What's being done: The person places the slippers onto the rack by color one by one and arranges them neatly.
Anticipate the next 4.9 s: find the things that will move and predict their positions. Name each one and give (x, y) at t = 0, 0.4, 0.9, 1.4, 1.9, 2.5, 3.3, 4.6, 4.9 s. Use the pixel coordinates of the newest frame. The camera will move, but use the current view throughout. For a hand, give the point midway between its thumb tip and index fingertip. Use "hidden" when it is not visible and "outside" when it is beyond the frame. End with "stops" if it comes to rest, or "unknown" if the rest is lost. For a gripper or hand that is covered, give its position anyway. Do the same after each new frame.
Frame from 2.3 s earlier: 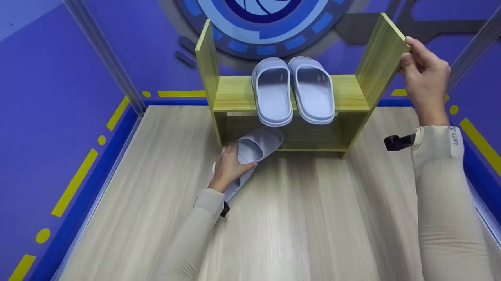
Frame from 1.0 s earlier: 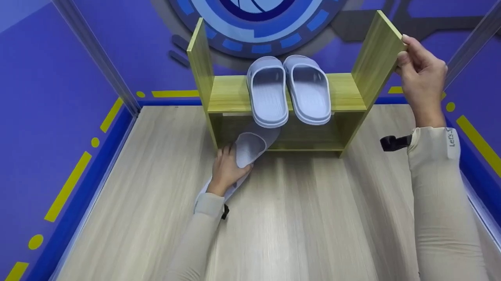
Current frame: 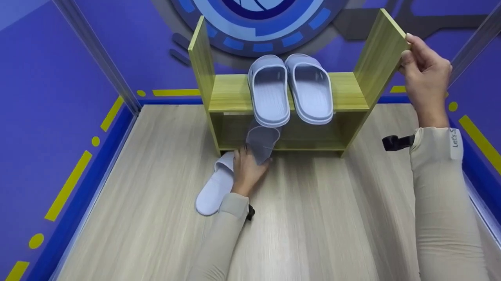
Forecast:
light gray slide slipper: (261, 145) (266, 139) stops
light gray slide slipper: (219, 183) (219, 183) (219, 183) (219, 183) (219, 183) (219, 183) (226, 181) (224, 184) (230, 190)
left hand: (262, 155) (267, 154) (271, 151) (272, 148) (272, 150) (261, 156) (231, 175) (226, 185) (230, 193)

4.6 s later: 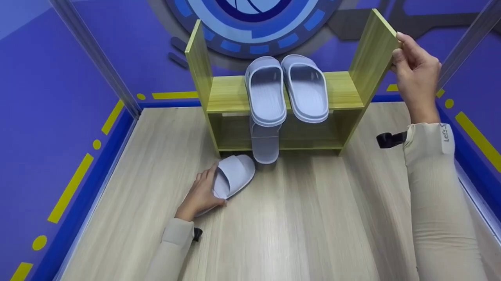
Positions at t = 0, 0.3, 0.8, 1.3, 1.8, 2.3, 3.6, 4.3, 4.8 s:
light gray slide slipper: (224, 183) (229, 190) (249, 195) (283, 180) (295, 160) (294, 150) (296, 142) stops
left hand: (225, 184) (230, 192) (251, 196) (282, 181) (295, 162) (296, 150) (297, 145) stops

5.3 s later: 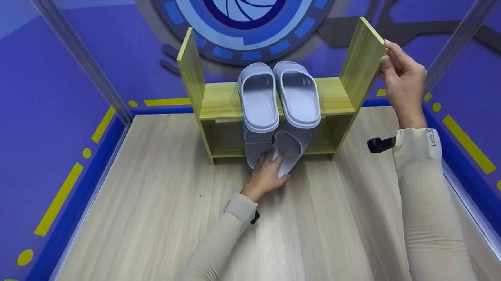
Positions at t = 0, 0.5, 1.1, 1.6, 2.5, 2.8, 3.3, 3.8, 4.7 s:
left hand: (288, 167) (283, 174) (282, 175) (286, 174) (295, 172) (297, 169) (299, 166) (301, 164) (303, 161)

